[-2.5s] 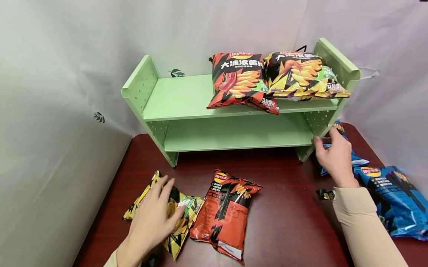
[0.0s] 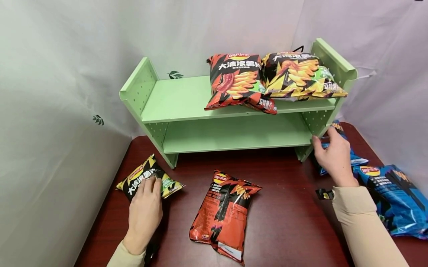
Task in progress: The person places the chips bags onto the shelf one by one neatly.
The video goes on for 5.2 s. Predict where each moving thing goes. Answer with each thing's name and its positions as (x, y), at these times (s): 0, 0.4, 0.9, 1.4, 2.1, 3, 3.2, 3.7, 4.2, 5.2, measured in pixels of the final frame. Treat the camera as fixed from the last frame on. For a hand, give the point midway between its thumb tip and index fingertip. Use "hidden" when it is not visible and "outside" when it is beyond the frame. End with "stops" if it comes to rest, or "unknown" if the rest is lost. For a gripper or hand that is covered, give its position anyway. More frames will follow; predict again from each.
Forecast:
yellow and black chips bag: (148, 187) (146, 183) (142, 180) (133, 169) (109, 142) (83, 90) (98, 81) (150, 75) (166, 79) (169, 86)
left hand: (151, 190) (144, 186) (138, 185) (126, 175) (93, 151) (62, 103) (75, 94) (137, 79) (161, 80) (165, 88)

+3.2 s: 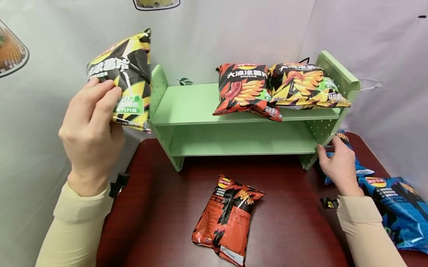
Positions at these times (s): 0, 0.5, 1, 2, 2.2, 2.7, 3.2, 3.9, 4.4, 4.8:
yellow and black chips bag: (120, 85) (167, 80) (180, 85) (181, 91) (181, 91) (183, 92) (188, 95) (187, 95) stops
left hand: (100, 96) (154, 84) (175, 86) (177, 93) (176, 96) (178, 102) (186, 106) (185, 106) (183, 109) (181, 121)

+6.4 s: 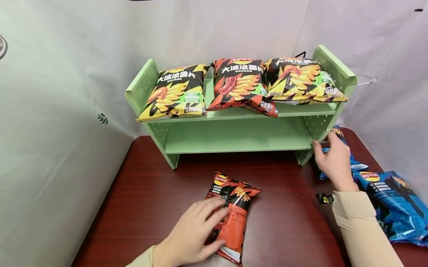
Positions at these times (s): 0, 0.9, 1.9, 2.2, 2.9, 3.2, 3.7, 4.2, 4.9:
red and black chips bag: (223, 216) (224, 215) (225, 211) (226, 207) (223, 198) (223, 201) (232, 209) stops
left hand: (224, 227) (244, 256) (231, 235) (227, 229) (202, 199) (201, 192) (205, 192) (208, 197) (205, 199)

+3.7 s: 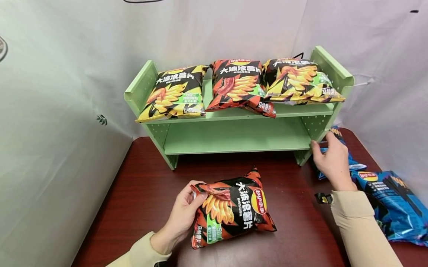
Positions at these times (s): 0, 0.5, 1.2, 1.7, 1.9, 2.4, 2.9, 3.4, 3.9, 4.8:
left hand: (204, 192) (207, 197) (205, 200) (205, 202) (203, 201) (202, 202) (203, 209) (210, 227) (216, 232) (219, 229)

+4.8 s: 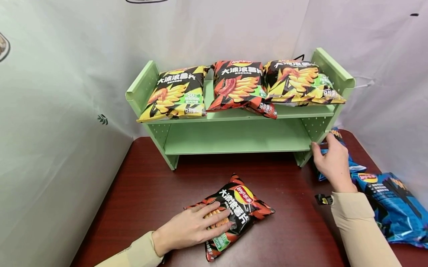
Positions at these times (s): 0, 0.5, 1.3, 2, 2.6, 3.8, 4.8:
red and black chips bag: (227, 216) (225, 215) (218, 206) (208, 177) (200, 151) (185, 137) (186, 138)
left hand: (220, 230) (218, 229) (210, 219) (198, 187) (191, 157) (182, 127) (187, 134)

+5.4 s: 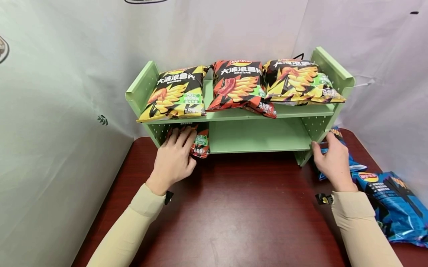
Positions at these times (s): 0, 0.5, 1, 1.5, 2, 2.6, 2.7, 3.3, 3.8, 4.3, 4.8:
left hand: (187, 143) (187, 144) (186, 145) (166, 144) (149, 145) (146, 149) (149, 150) (165, 155) stops

